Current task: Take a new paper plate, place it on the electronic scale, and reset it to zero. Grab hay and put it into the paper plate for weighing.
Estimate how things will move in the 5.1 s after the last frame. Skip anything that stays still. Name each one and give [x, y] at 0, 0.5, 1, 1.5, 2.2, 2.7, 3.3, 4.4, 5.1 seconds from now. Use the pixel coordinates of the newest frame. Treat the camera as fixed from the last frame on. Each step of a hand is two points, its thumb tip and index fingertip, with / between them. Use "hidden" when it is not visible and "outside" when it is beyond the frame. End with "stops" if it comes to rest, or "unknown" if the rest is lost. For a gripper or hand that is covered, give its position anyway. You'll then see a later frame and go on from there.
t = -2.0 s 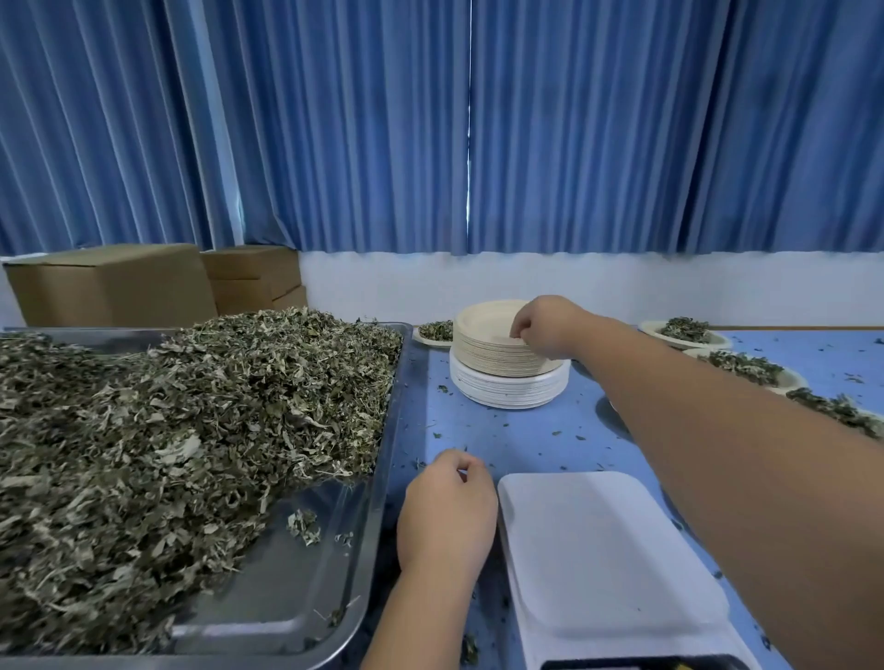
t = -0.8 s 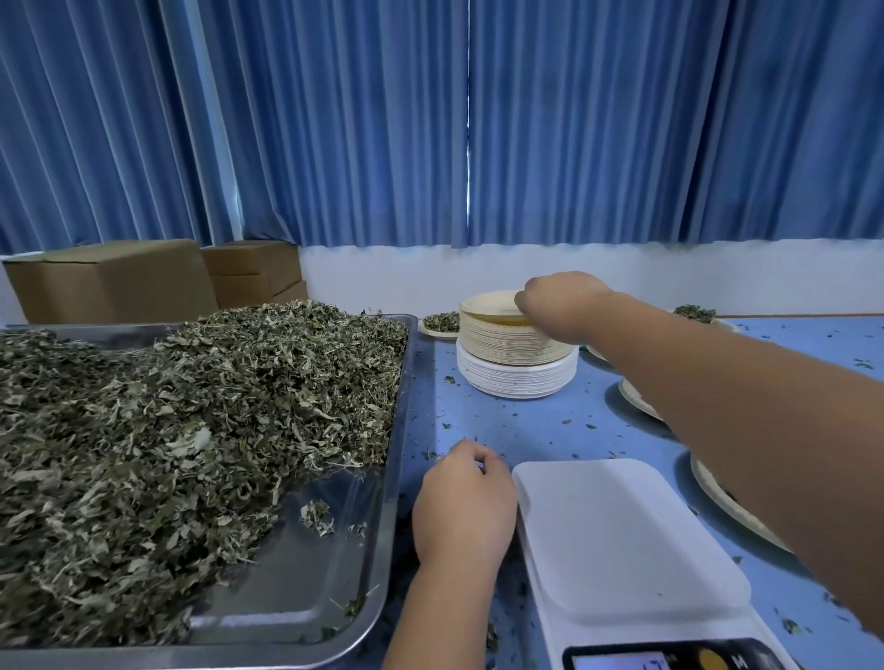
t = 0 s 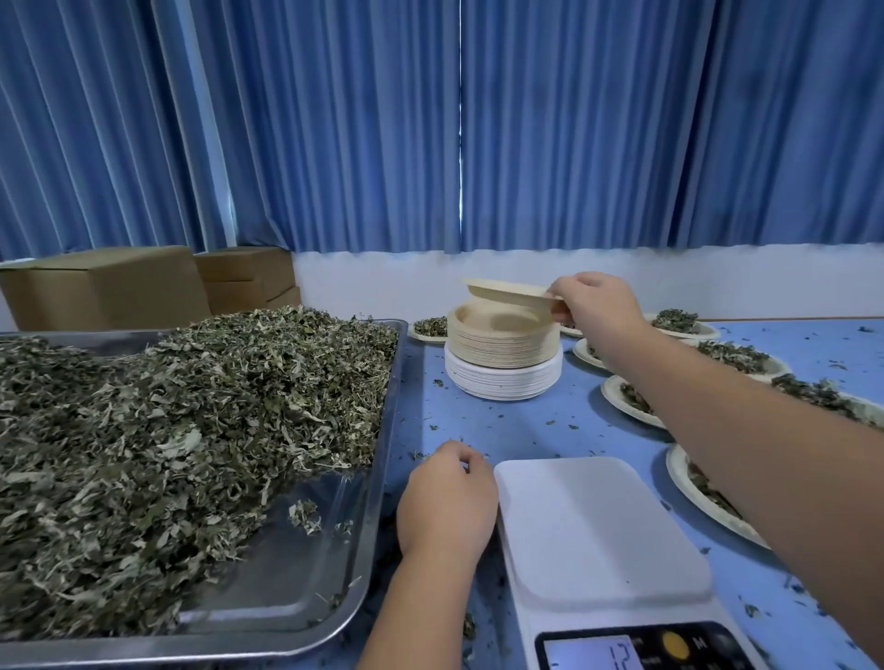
beige paper plate: [517, 292] [585, 449] [603, 525] [611, 526] stops
handful of dried hay: hidden hidden hidden hidden [338, 454] [323, 494] [294, 584] [288, 507] [623, 466]
left hand: [469, 450]/[483, 457] [441, 417]/[469, 427] [462, 433]/[477, 433] [403, 410]/[417, 431] [369, 424]/[363, 420] [387, 435]/[357, 431] [411, 537]/[369, 514] [343, 478]/[332, 497] [667, 465]/[633, 445]
right hand: [557, 291]/[554, 309] [654, 425]/[670, 447] [662, 485]/[650, 493] [681, 441]/[680, 457] [684, 438]/[694, 471] [727, 638]/outside [730, 654]/outside [719, 452]/[759, 486] [710, 445]/[738, 482]

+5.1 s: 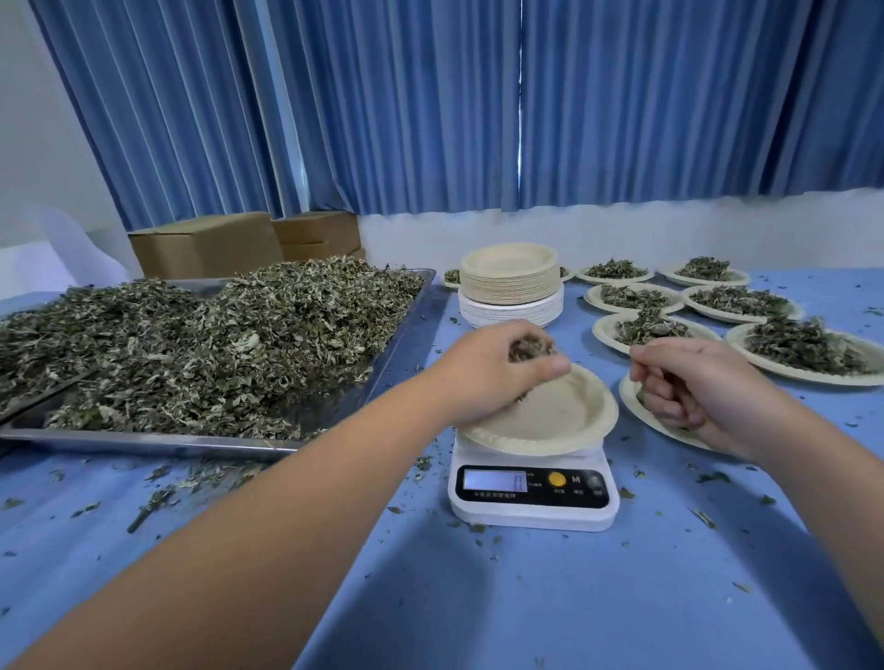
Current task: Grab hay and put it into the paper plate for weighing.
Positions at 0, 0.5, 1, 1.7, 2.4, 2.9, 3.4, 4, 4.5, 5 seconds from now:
handful of dried hay: [526, 354] [530, 404] [530, 404] [530, 404] [530, 404] [530, 404] [530, 404] [530, 404] [530, 404] hidden
handful of dried hay: hidden hidden hidden [267, 413] [320, 417] [340, 409] [324, 379] [500, 355] [506, 386] [506, 386]
left hand: [568, 358]/[555, 348] [535, 359]/[551, 347] [513, 353]/[518, 352] [304, 379]/[265, 397] [372, 375]/[354, 382] [377, 404]/[337, 426] [350, 377]/[341, 392] [530, 297]/[522, 321] [528, 284]/[530, 316] [456, 329]/[473, 332]

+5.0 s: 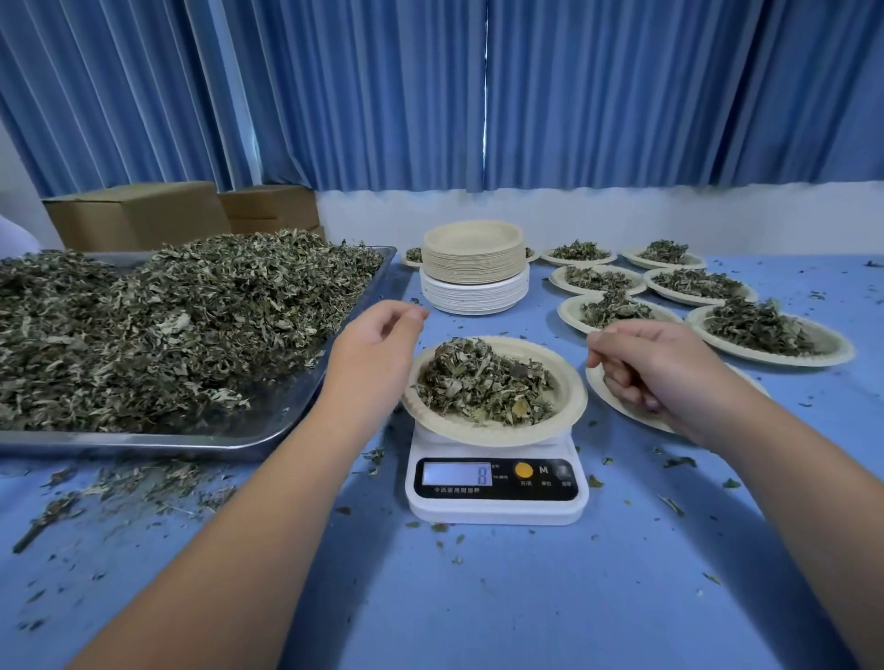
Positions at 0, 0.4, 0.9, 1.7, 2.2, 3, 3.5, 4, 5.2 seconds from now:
pinch of dried hay: hidden hidden [473, 357] [440, 329] [310, 298] hidden hidden hidden hidden
left hand: [416, 307]/[436, 311] [448, 345]/[459, 318] [484, 360]/[504, 333] [447, 325]/[473, 316] [316, 295]/[335, 281] [338, 331]/[346, 321] [383, 366]/[395, 361] [410, 329]/[425, 320] [494, 349]/[510, 351]
right hand: [586, 339]/[594, 366] [575, 338]/[572, 362] [583, 334]/[579, 359] stops

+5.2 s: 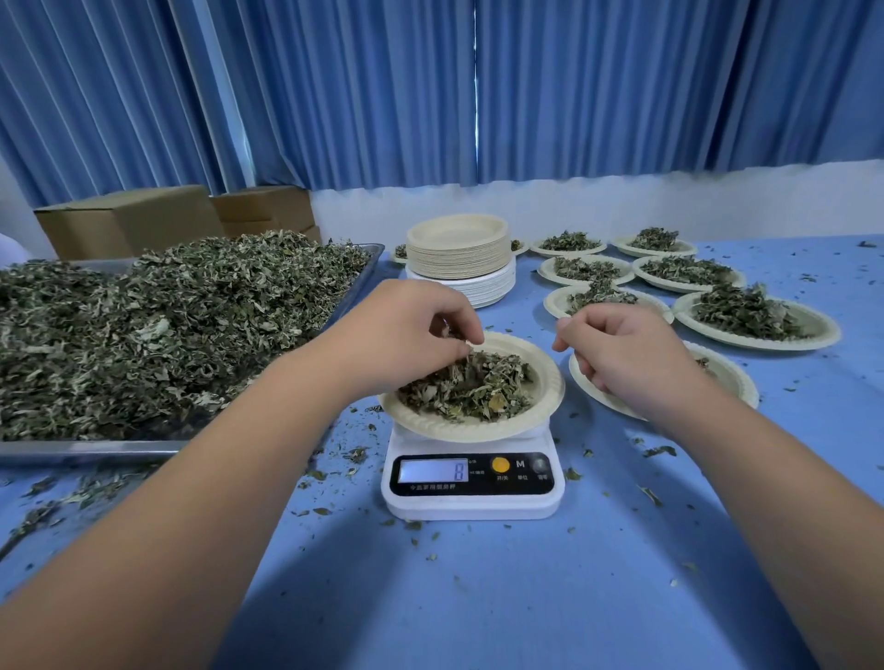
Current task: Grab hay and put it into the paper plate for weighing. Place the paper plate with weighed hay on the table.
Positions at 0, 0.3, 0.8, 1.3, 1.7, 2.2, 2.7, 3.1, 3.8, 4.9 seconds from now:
beige paper plate: [472, 388] [472, 388] [472, 388] [472, 388] [472, 388] [472, 388] [472, 388] [472, 388] [478, 386] [796, 385]
pinch of dried hay: hidden hidden [464, 366] [445, 337] [395, 305] [270, 321] hidden hidden hidden hidden
left hand: [468, 345]/[483, 345] [464, 351]/[477, 345] [466, 372]/[488, 364] [451, 340]/[464, 333] [382, 311]/[386, 292] [264, 315]/[279, 306] [276, 326]/[298, 321] [334, 328]/[351, 333] [380, 361]/[380, 393] [688, 395]/[674, 330]
right hand: [558, 318]/[557, 352] [556, 318]/[556, 353] [556, 320]/[553, 353] [556, 320]/[555, 355] [555, 318]/[552, 354] [551, 329]/[543, 359] [554, 323]/[553, 357] [550, 330]/[550, 359] [559, 342]/[567, 390] outside

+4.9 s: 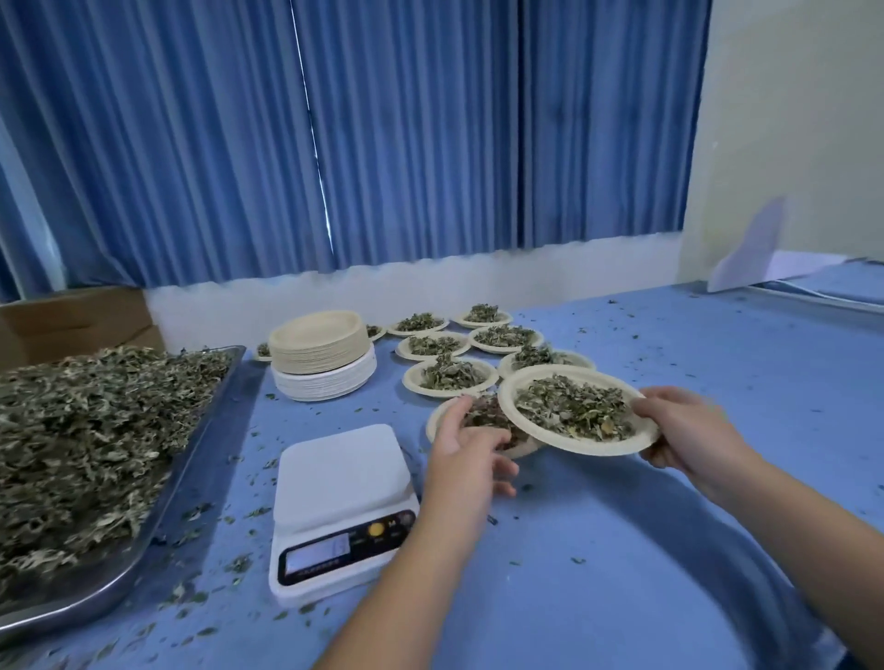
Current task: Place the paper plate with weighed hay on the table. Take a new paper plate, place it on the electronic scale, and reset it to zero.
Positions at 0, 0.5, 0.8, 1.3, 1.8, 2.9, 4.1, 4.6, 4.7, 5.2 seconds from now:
beige paper plate: [577, 410] [614, 415] [611, 416] [591, 410] stops
beige paper plate: [316, 332] [316, 332] [316, 332] [316, 332] [316, 332] [303, 330] [294, 331] [336, 459] [340, 464] [343, 464]
left hand: [496, 437]/[480, 392] [503, 467]/[503, 420] [504, 472]/[505, 423] [352, 404]/[378, 391] [236, 439]/[252, 435] [258, 438]/[275, 438] [234, 429]/[247, 421] [263, 434]/[272, 439] [273, 448]/[270, 448] [249, 430]/[264, 445]
right hand: [632, 407]/[623, 409] [677, 413]/[670, 424] [673, 413]/[682, 412] [507, 394]/[499, 407] [320, 378]/[318, 365] [325, 328]/[317, 341] [334, 328]/[320, 335] [385, 409]/[368, 427] [384, 418]/[366, 434] [390, 404]/[385, 396]

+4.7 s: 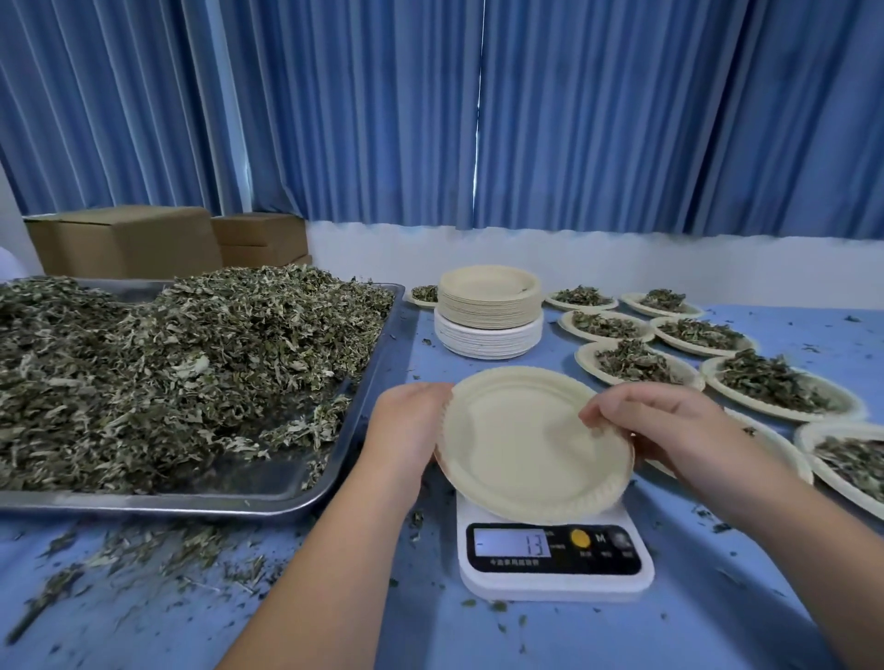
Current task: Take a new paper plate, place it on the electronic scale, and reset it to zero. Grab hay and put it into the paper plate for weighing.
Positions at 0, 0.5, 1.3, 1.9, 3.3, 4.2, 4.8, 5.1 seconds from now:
handful of dried hay: hidden hidden hidden [314, 402] [297, 456] [292, 472] [526, 374] [564, 454]
left hand: [457, 402]/[457, 402] [437, 377]/[450, 397] [361, 361]/[319, 379] [363, 363]/[329, 374] [378, 416]/[360, 409] [352, 472]/[300, 504] [571, 367]/[540, 394] [598, 402]/[578, 375]
right hand: [600, 405]/[579, 420] [608, 389]/[599, 377] [620, 384]/[614, 394] [607, 390]/[608, 406] [610, 399]/[602, 420] [623, 396]/[613, 414] [629, 393]/[616, 409] [620, 393]/[611, 411]

